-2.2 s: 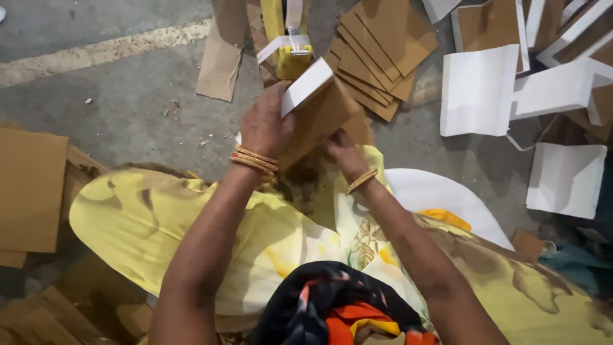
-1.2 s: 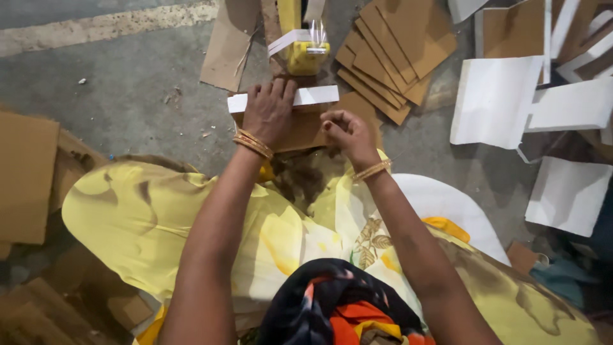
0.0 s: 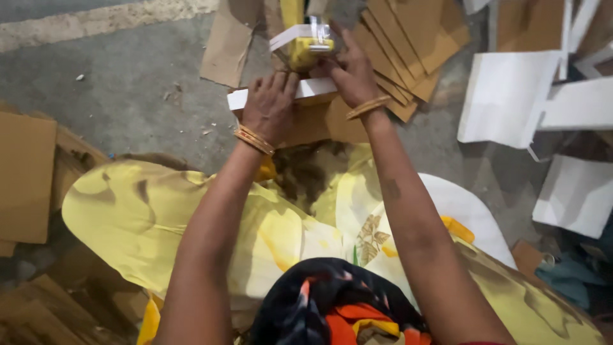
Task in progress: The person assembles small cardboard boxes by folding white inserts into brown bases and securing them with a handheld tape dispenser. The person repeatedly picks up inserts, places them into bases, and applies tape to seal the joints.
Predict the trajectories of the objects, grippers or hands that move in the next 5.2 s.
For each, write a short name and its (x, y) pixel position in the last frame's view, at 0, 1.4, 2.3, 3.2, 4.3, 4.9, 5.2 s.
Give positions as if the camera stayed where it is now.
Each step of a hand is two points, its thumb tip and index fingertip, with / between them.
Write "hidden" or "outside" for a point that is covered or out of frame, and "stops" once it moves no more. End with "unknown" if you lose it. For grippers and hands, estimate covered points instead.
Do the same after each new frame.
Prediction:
white folded box with brown cardboard lining: (299, 113) (309, 133) (324, 122) (343, 115) (336, 143) stops
left hand: (288, 101)/(292, 75) (306, 121)/(314, 103) (289, 111)/(297, 89) (315, 109)/(298, 85) (300, 140)/(305, 111) (310, 144)/(315, 113) (296, 135)/(302, 113)
right hand: (322, 67)/(332, 25) (326, 128)/(333, 112) (320, 19)/(318, 28) (312, 123)/(310, 116) (315, 107)/(318, 69) (312, 95)/(310, 78) (309, 108)/(317, 86)

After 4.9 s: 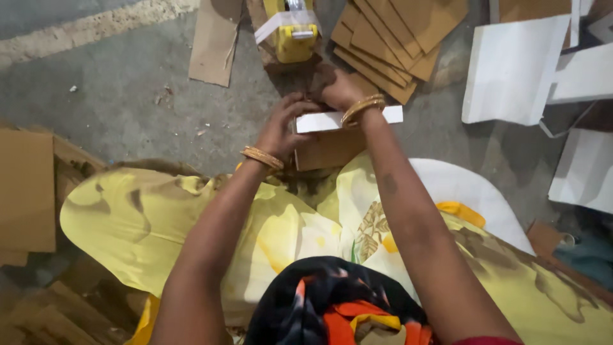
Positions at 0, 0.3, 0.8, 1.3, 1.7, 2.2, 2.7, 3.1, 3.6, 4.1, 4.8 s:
white folded box with brown cardboard lining: (337, 138) (337, 141) (376, 107) hidden hidden hidden hidden hidden hidden hidden hidden
flat brown cardboard sheet: (362, 90) (362, 90) (362, 90) (362, 90) (362, 90) (376, 120) (319, 142) (332, 123) (304, 126) hidden hidden
white folded cardboard piece: (513, 72) (513, 72) (513, 72) (513, 72) (513, 72) (481, 57) (438, 60) (488, 56) (311, 149) (313, 133) (312, 113)
left hand: (309, 141)/(313, 110) (296, 134)/(301, 112) (305, 143)/(290, 108) (307, 145)/(309, 117) (308, 139)/(307, 113) (307, 124)/(296, 105) (266, 123)/(260, 113) (256, 86)/(255, 79) (268, 88)/(264, 88) (291, 127)/(286, 99) (291, 111)/(285, 89)
right hand: (310, 92)/(307, 76) (306, 105)/(313, 84) (414, 102)/(409, 84) (371, 70)/outside (503, 107)/(564, 84) (505, 81)/(530, 61) (479, 83)/(491, 55) (510, 83)/(525, 57) (347, 138)/(335, 115) (330, 123)/(353, 76) (328, 104)/(353, 80)

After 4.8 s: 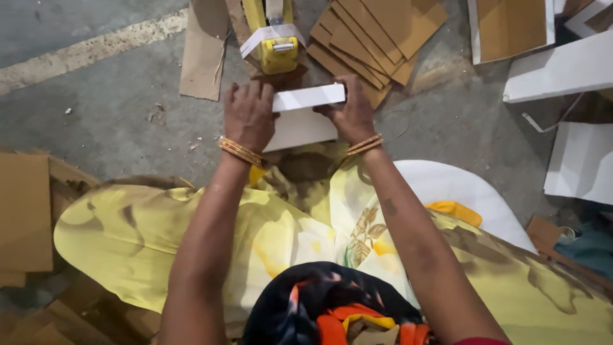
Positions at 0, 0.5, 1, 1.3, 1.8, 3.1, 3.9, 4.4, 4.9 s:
white folded cardboard piece: (299, 115) (297, 115) (295, 111) (297, 110) (300, 107) (251, 155) (285, 93) (297, 107) (280, 103)
creased brown cardboard sheet: (407, 19) (407, 19) (407, 19) (407, 19) outside (255, 142) (273, 128) (288, 137) (282, 136)
left hand: (278, 114)/(269, 93) (274, 111)/(267, 84) (274, 112)/(266, 83) (279, 111)/(269, 81) (280, 107)/(271, 83) (264, 104)/(263, 95) (266, 106)/(266, 88) (282, 113)/(283, 99) (268, 119)/(262, 98)
right hand: (314, 105)/(338, 80) (292, 194)/(292, 174) (316, 143)/(318, 131) (397, 40)/(418, 20) (398, 31)/(406, 10) (317, 151)/(301, 138) (306, 145)/(294, 118) (326, 122)/(340, 68) (316, 114)/(320, 80)

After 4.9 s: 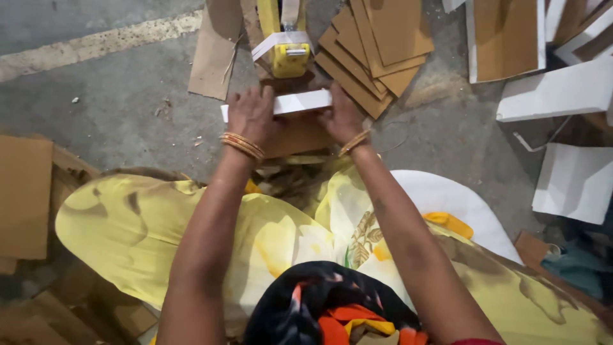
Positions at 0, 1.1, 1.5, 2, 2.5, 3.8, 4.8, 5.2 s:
white folded cardboard piece: (287, 103) (280, 102) (282, 104) (282, 104) (288, 109) (299, 122) (312, 106) (334, 100)
creased brown cardboard sheet: (295, 132) (285, 129) (289, 132) (288, 132) (292, 136) (302, 147) (311, 132) (340, 123)
left hand: (273, 118)/(269, 98) (269, 111)/(269, 95) (269, 115)/(270, 95) (268, 112)/(271, 96) (275, 115)/(278, 98) (287, 117)/(295, 103) (277, 116)/(284, 96) (289, 119)/(286, 93)
right hand: (320, 118)/(326, 86) (312, 130)/(309, 127) (320, 112)/(329, 108) (319, 98)/(333, 65) (309, 85)/(324, 45) (332, 127)/(331, 107) (313, 88)/(315, 87) (308, 130)/(307, 124)

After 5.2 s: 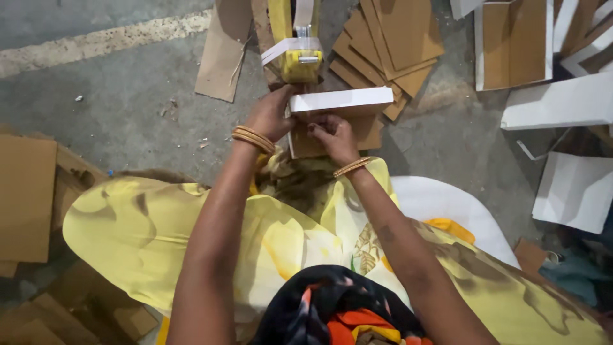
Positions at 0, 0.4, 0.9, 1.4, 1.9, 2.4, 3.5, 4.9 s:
white folded cardboard piece: (341, 99) (340, 97) (341, 96) (338, 128) (337, 125) (336, 127) (291, 103) (291, 97)
creased brown cardboard sheet: (347, 123) (351, 123) (326, 129) (328, 154) (328, 152) (326, 154) (296, 128) (295, 124)
left hand: (295, 117)/(292, 91) (307, 119)/(290, 92) (295, 123)/(287, 87) (303, 140)/(299, 116) (308, 143)/(312, 115) (302, 138)/(300, 106) (279, 112)/(281, 92) (274, 106)/(282, 84)
right hand: (314, 128)/(312, 123) (310, 129)/(307, 121) (305, 82)/(320, 36) (309, 112)/(319, 71) (311, 101)/(314, 73) (335, 134)/(329, 116) (348, 61)/(344, 59) (340, 89)/(342, 56)

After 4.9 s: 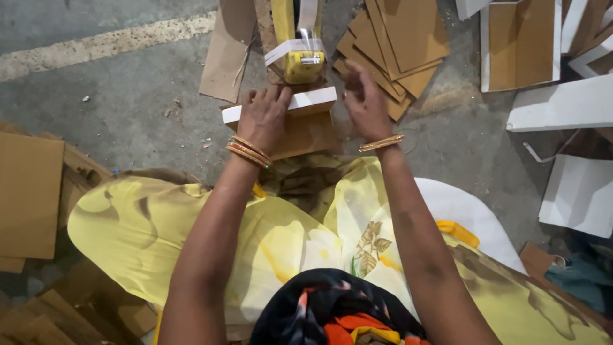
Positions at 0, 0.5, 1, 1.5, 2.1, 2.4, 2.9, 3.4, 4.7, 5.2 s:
white folded cardboard piece: (295, 102) (300, 109) (317, 134) (323, 120) (331, 113) (346, 111) (348, 97) (339, 97) (342, 131) (352, 131)
creased brown cardboard sheet: (299, 128) (305, 135) (311, 157) (319, 146) (328, 139) (321, 142) (355, 123) (334, 133) (337, 156) (338, 156)
left hand: (278, 110)/(286, 88) (288, 115)/(294, 96) (303, 134)/(312, 117) (288, 123)/(298, 105) (287, 116)/(298, 103) (299, 118)/(303, 103) (310, 119)/(299, 95) (306, 128)/(300, 108) (311, 151)/(313, 119) (305, 145)/(310, 121)
right hand: (343, 94)/(345, 60) (318, 87)/(327, 51) (332, 119)/(328, 110) (364, 135)/(356, 114) (320, 34)/(316, 39) (320, 125)/(317, 121) (313, 131)/(312, 125) (333, 105)/(340, 87) (314, 104)/(312, 98) (308, 102)/(313, 85)

